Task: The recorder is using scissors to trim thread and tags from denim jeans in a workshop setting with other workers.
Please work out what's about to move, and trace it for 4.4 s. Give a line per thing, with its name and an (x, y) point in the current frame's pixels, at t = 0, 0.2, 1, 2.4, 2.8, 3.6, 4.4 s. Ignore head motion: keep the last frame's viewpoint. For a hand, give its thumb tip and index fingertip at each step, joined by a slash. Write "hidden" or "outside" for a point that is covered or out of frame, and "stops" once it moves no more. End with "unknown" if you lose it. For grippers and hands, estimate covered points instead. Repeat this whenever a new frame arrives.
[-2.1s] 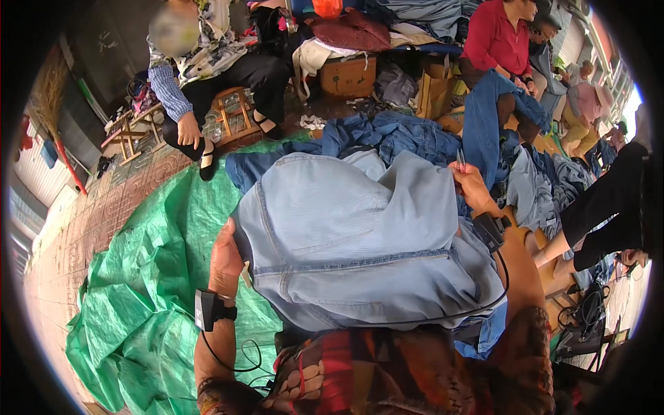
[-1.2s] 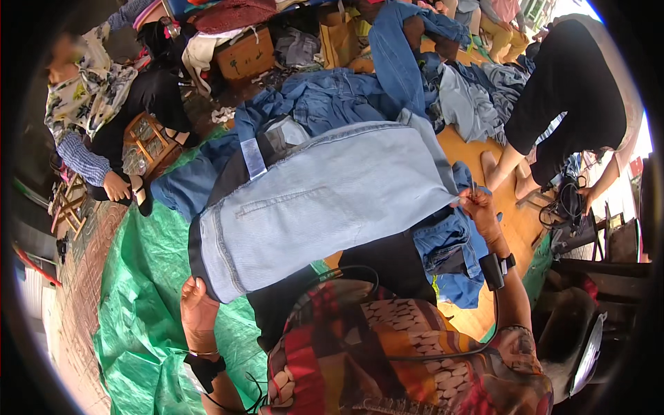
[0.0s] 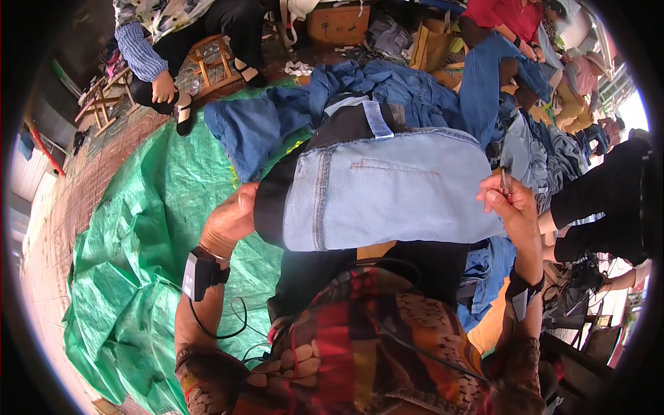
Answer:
inside-out light blue jeans: (379, 189) (374, 188) (388, 158) (375, 196) (376, 196) (401, 160) (382, 198)
small red thread snips: (505, 184) (459, 189) (402, 200) (373, 172) (380, 172) (388, 209) (398, 166)
left hand: (243, 198)/(286, 182) (270, 197)/(286, 172) (343, 167)/(346, 160) (347, 192)/(338, 155) (346, 194)/(339, 160) (341, 207)/(329, 170) (316, 254)/(320, 243)
right hand: (491, 192)/(485, 185) (446, 196)/(437, 189) (398, 214)/(395, 187) (381, 178)/(380, 164) (386, 183)/(384, 166) (363, 208)/(368, 203) (383, 180)/(378, 154)

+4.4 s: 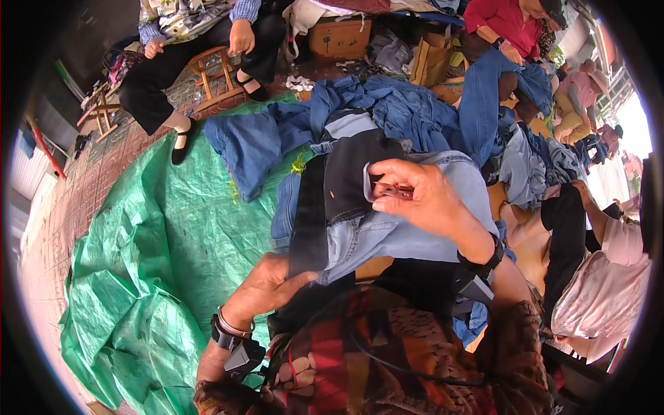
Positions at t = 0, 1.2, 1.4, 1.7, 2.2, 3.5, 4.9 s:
inside-out light blue jeans: (379, 223) (374, 214) (372, 215) (374, 203) (375, 200) (367, 229) (370, 231)
small red thread snips: (394, 191) (438, 246) (443, 241) (371, 261) (391, 262) (351, 197) (364, 209)
left hand: (313, 278)/(317, 266) (330, 260)/(337, 242) (340, 272)/(339, 261) (353, 288)/(353, 265) (328, 210)/(332, 218) (335, 218)/(336, 222) (334, 226)/(334, 225)
right hand: (380, 205)/(375, 180) (426, 259)/(413, 251) (429, 252)/(416, 244) (369, 251)/(351, 242) (384, 255)/(373, 249) (359, 203)/(357, 191) (372, 211)/(366, 197)

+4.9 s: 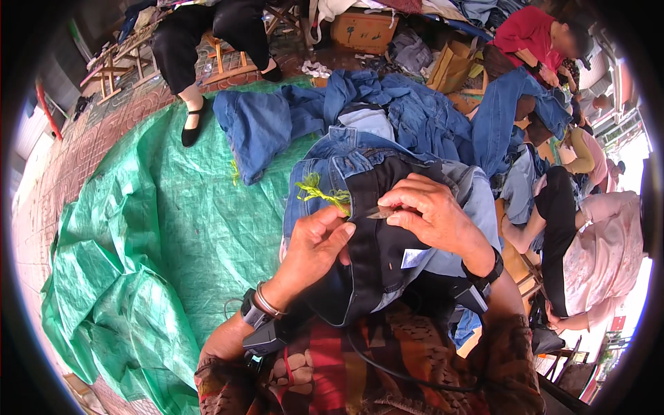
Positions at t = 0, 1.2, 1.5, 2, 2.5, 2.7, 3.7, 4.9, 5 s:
inside-out light blue jeans: (389, 237) (406, 199) (412, 198) (425, 216) (410, 216) (415, 218) (425, 210) (429, 214) (425, 218)
small red thread snips: (386, 213) (412, 229) (418, 226) (500, 233) (499, 226) (501, 226) (489, 244) (483, 242) (494, 249)
left hand: (352, 227)/(351, 225) (343, 222)/(341, 223) (357, 222)/(352, 223) (364, 282)/(367, 257) (253, 187)/(260, 178) (254, 185)/(264, 173) (217, 188)/(224, 175) (226, 221)/(239, 185) (245, 205)/(235, 177)
right hand: (394, 216)/(390, 201) (413, 239)/(411, 218) (417, 238)/(416, 216) (482, 240)/(489, 213) (488, 229)/(488, 223) (491, 230)/(490, 225) (482, 249)/(480, 244) (475, 247)/(475, 243) (485, 250)/(485, 246)

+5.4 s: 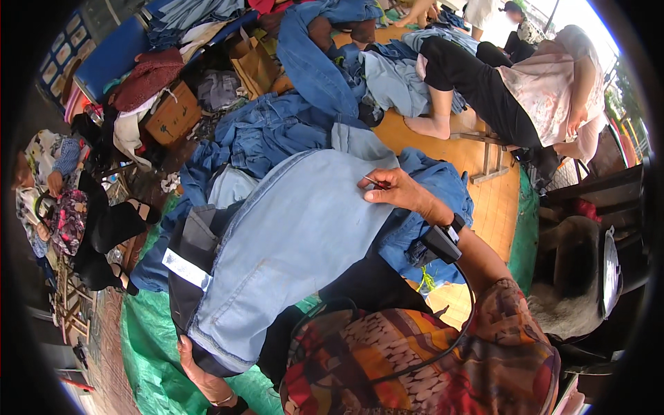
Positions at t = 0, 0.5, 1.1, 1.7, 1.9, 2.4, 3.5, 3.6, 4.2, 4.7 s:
inside-out light blue jeans: (280, 247) (284, 242) (289, 229) (290, 217) (292, 208) (293, 242) (278, 246) (277, 247) (290, 239) (290, 235)
small red thread snips: (376, 184) (352, 142) (321, 139) (346, 107) (357, 95) (391, 139) (398, 169) (398, 167) (393, 163) (388, 163)
right hand: (366, 197)/(364, 190) (343, 160)/(338, 150) (322, 159)/(325, 150) (339, 116)/(342, 109) (347, 105)/(351, 96) (380, 157)/(388, 147) (401, 185)/(394, 186) (400, 183)/(394, 185) (390, 180)/(389, 182) (386, 181)/(384, 183)

